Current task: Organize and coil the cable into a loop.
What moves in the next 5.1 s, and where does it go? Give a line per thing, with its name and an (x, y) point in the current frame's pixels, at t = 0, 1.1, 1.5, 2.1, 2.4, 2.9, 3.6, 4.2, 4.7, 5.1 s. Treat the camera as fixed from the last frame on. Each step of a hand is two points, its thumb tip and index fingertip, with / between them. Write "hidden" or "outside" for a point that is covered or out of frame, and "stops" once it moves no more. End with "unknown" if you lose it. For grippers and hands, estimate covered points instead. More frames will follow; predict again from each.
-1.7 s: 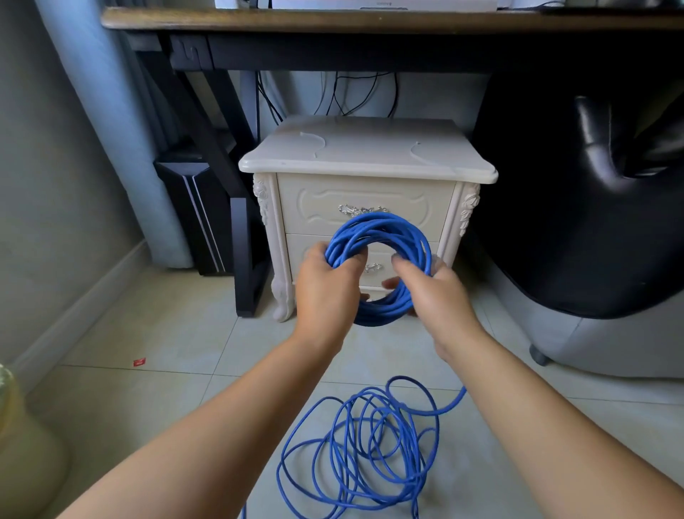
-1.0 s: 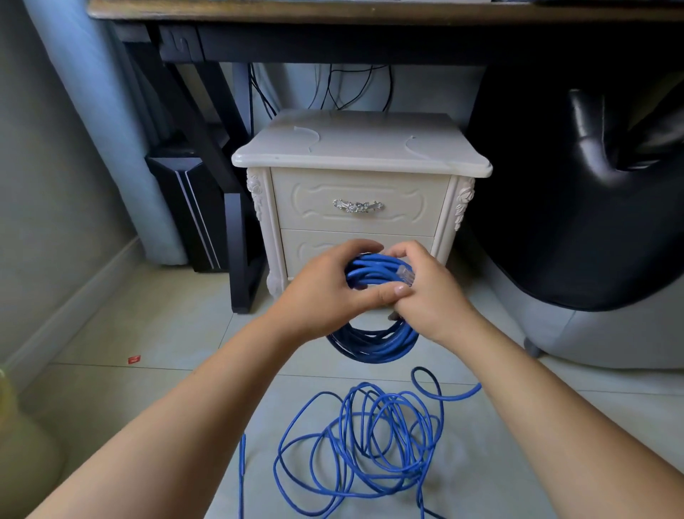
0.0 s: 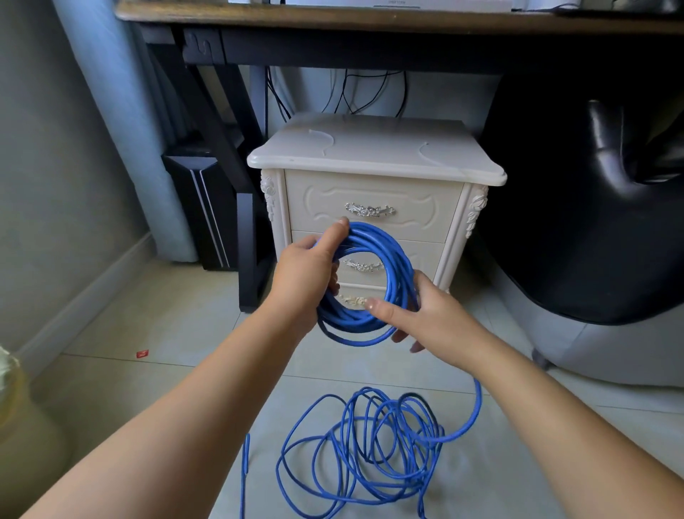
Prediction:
blue ethernet cable: (368, 282) (382, 304) (375, 278) (387, 277) (399, 290) (387, 289) (370, 277) (370, 260) (409, 280) (393, 327)
left hand: (348, 221)/(342, 254) (370, 270)/(378, 267) (353, 266)/(348, 267) (365, 274)/(364, 277) (388, 278)/(382, 243) (379, 268)/(372, 260) (353, 251)/(353, 238) (351, 241)/(349, 242) (404, 263)/(387, 237) (426, 296)/(388, 291)
right hand: (365, 298)/(381, 286) (380, 290)/(391, 264) (372, 293)/(392, 273) (399, 287)/(407, 270) (414, 295)/(409, 270) (408, 276)/(393, 272) (436, 249)/(430, 258) (367, 279)/(381, 263) (426, 275)/(428, 252) (394, 301)/(389, 232)

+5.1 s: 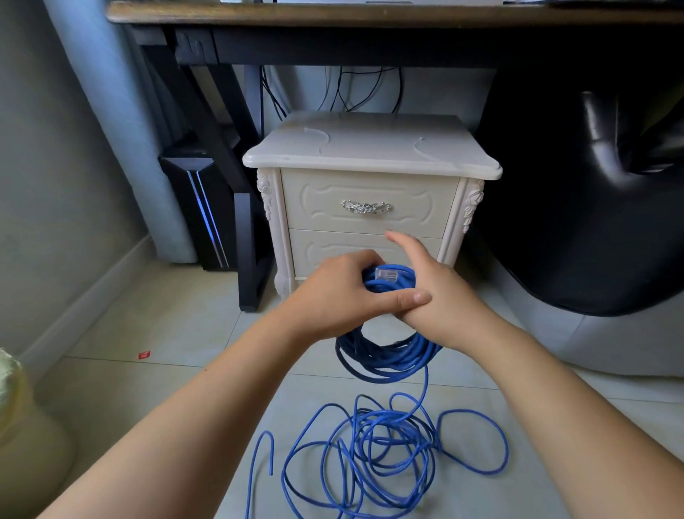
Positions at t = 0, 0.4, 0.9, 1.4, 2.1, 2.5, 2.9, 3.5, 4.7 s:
blue ethernet cable: (389, 322) (384, 323) (376, 303) (386, 263) (375, 310) (366, 280) (378, 276) (382, 315) (390, 272)
left hand: (420, 291)/(384, 286) (406, 276)/(386, 289) (381, 247)/(369, 269) (346, 221)/(359, 248) (372, 294)/(376, 272) (350, 256)/(348, 248) (364, 262)/(360, 257) (374, 293)/(381, 269) (376, 266)/(371, 262)
right hand: (390, 296)/(384, 228) (382, 300)/(389, 217) (377, 299)/(378, 255) (390, 271)/(399, 263) (383, 298)/(378, 278) (378, 272)/(382, 261) (388, 279)/(396, 266) (382, 297)/(379, 278) (407, 282)/(407, 261)

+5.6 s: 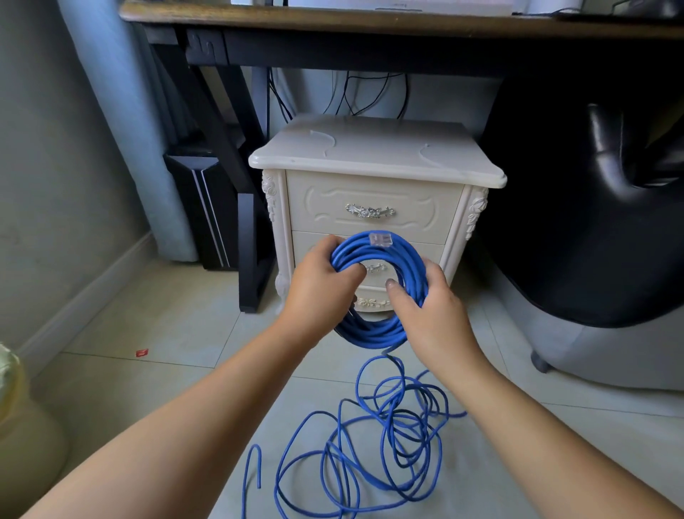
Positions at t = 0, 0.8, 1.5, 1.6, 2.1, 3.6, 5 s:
blue ethernet cable: (378, 289) (400, 280) (392, 305) (384, 288) (383, 267) (373, 259) (389, 268)
left hand: (353, 268)/(357, 260) (392, 290)/(389, 256) (371, 285)/(371, 278) (361, 275)/(359, 270) (369, 268)/(365, 265) (352, 248)/(349, 254) (365, 263)/(364, 256)
right hand: (389, 280)/(398, 261) (419, 294)/(416, 269) (392, 287)/(394, 257) (390, 286)/(391, 265) (392, 281)/(404, 266) (385, 254)/(384, 260) (407, 256)/(396, 252)

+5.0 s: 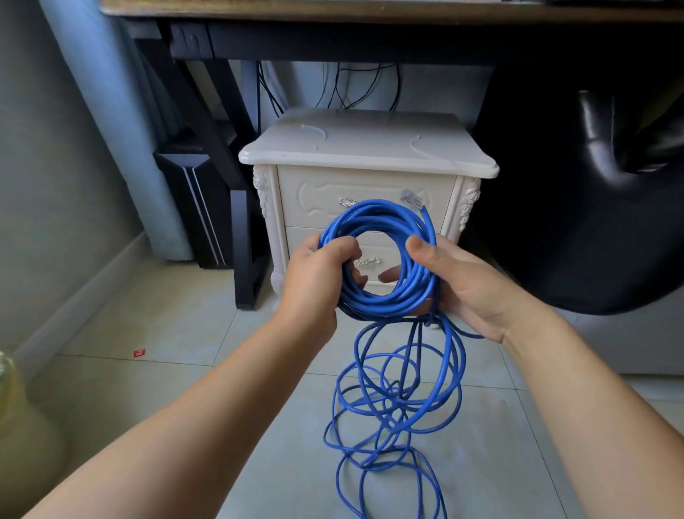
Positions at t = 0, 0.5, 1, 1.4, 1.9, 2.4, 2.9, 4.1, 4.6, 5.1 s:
blue ethernet cable: (378, 260) (438, 235) (477, 216) (431, 290) (421, 286) (444, 266) (416, 285) (365, 284) (382, 275) (337, 264)
left hand: (355, 256)/(353, 249) (428, 341)/(408, 290) (394, 302)/(398, 306) (373, 280)/(362, 281) (355, 274)/(374, 262) (405, 260)/(406, 228) (425, 289)/(416, 257) (345, 272)/(349, 258) (356, 273)/(368, 256) (308, 262)/(315, 247)
right hand: (395, 247)/(386, 244) (439, 249)/(450, 247) (476, 226)/(475, 226) (458, 275)/(441, 257) (452, 271)/(440, 250) (473, 260)/(467, 240) (437, 278)/(427, 253) (392, 295)/(390, 297) (416, 261)/(426, 269) (435, 272)/(449, 295)

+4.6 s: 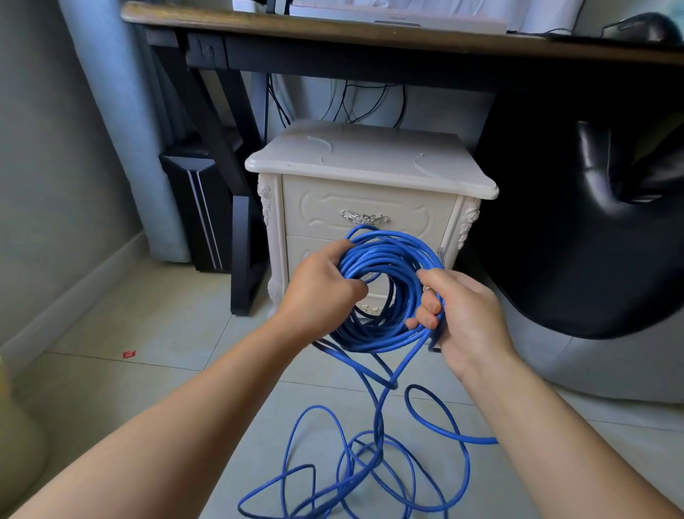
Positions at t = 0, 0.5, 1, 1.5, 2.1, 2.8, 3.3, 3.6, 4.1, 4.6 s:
blue ethernet cable: (383, 290) (338, 276) (352, 296) (355, 302) (364, 342) (373, 276) (384, 316) (379, 308) (355, 268) (394, 271)
left hand: (357, 287)/(370, 270) (310, 273)/(317, 259) (326, 285)/(339, 271) (333, 288)/(341, 277) (362, 324)/(380, 287) (358, 267)/(356, 261) (375, 307)/(384, 261) (363, 278)/(362, 274) (334, 257)/(331, 256) (387, 289)/(379, 283)
right hand: (416, 278)/(426, 287) (433, 289)/(447, 313) (380, 268)/(363, 267) (352, 292)/(360, 281) (376, 322)/(369, 301) (374, 290)/(394, 276) (393, 312)/(385, 284) (374, 295)/(386, 263) (402, 267)/(357, 269) (398, 286)/(414, 273)

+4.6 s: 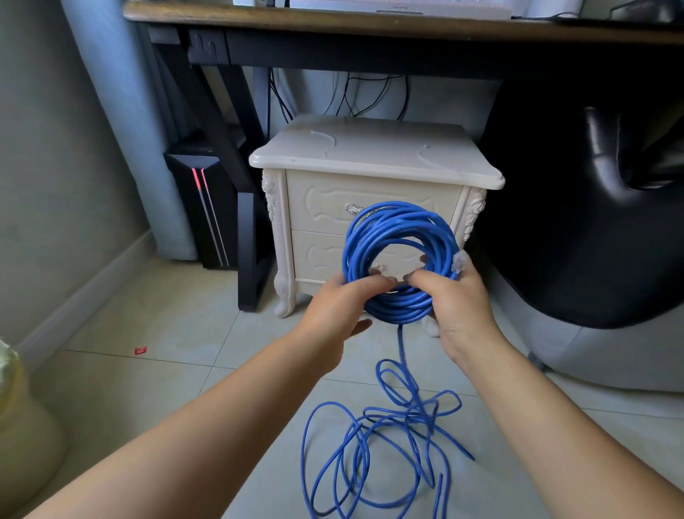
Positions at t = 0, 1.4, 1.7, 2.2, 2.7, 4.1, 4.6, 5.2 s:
blue ethernet cable: (400, 262) (416, 264) (394, 302) (387, 272) (405, 283) (397, 266) (390, 303) (385, 318)
left hand: (394, 280)/(386, 274) (408, 314)/(394, 242) (390, 300)/(389, 243) (371, 256)/(362, 246) (395, 276)/(380, 238) (386, 269)/(376, 270) (396, 317)/(398, 235) (372, 301)/(375, 292)
right hand: (405, 277)/(420, 264) (436, 267)/(440, 244) (414, 292)/(399, 251) (393, 273)/(410, 248) (414, 291)/(419, 258) (395, 286)/(412, 258) (405, 305)/(391, 264) (390, 305)/(386, 264)

